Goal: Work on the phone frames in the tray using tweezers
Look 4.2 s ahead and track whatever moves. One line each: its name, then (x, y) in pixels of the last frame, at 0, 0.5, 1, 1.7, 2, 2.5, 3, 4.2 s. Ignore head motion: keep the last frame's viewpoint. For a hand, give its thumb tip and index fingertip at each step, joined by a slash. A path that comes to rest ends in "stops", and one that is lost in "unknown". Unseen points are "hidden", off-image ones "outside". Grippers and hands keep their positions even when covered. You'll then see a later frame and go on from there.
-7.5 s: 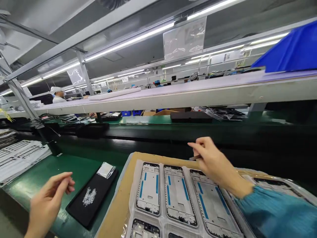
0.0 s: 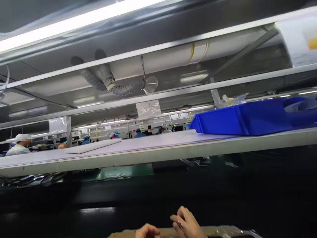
metal tweezers: hidden (176, 233) outside (184, 235) (182, 234) (181, 231) (181, 231) (181, 236)

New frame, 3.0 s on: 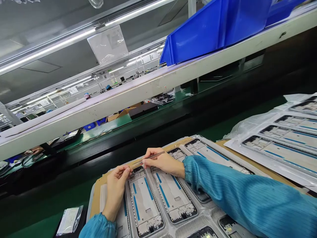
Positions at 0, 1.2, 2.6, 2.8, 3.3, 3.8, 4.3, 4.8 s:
metal tweezers: (150, 157) (150, 161) (155, 151) (155, 153) (154, 153) (162, 168) outside outside
right hand: (141, 163)/(146, 161) (137, 167)/(141, 167) (142, 156)/(147, 158) (141, 157)/(146, 159) (142, 159)/(146, 161) (143, 179)/(151, 182) outside outside

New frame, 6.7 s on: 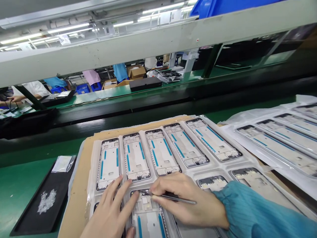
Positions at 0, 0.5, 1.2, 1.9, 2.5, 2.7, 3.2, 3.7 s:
metal tweezers: (171, 198) (174, 197) (165, 197) (161, 191) (158, 166) (159, 169) (157, 174) (146, 172)
left hand: (122, 216)/(137, 193) (134, 219)/(137, 194) (132, 219)/(135, 195) (135, 219)/(134, 193) (129, 220)/(132, 192) (131, 221)/(133, 193) (129, 209)/(132, 191) (128, 210)/(133, 192)
right hand: (154, 198)/(155, 204) (155, 196)/(159, 204) (150, 200)/(152, 205) (146, 196)/(150, 202) (148, 172)/(154, 177) (149, 179)/(153, 187) (146, 184)/(146, 191) (137, 184)/(143, 190)

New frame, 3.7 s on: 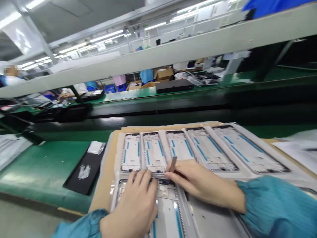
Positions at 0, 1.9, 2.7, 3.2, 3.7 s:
metal tweezers: (173, 165) (179, 154) (202, 185) (200, 184) (202, 180)
left hand: (151, 194)/(156, 182) (88, 156)/(89, 155) (161, 171)/(153, 168) (158, 178)/(155, 174) (159, 177)/(156, 178)
right hand: (164, 172)/(168, 181) (166, 159)/(168, 168) (175, 179)/(179, 182) (172, 181)/(177, 184) (174, 179)/(180, 180)

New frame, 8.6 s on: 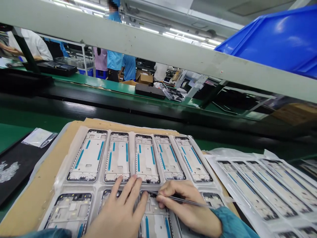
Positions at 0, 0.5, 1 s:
left hand: (148, 233)/(146, 194) (151, 225)/(148, 193) (151, 219)/(149, 190)

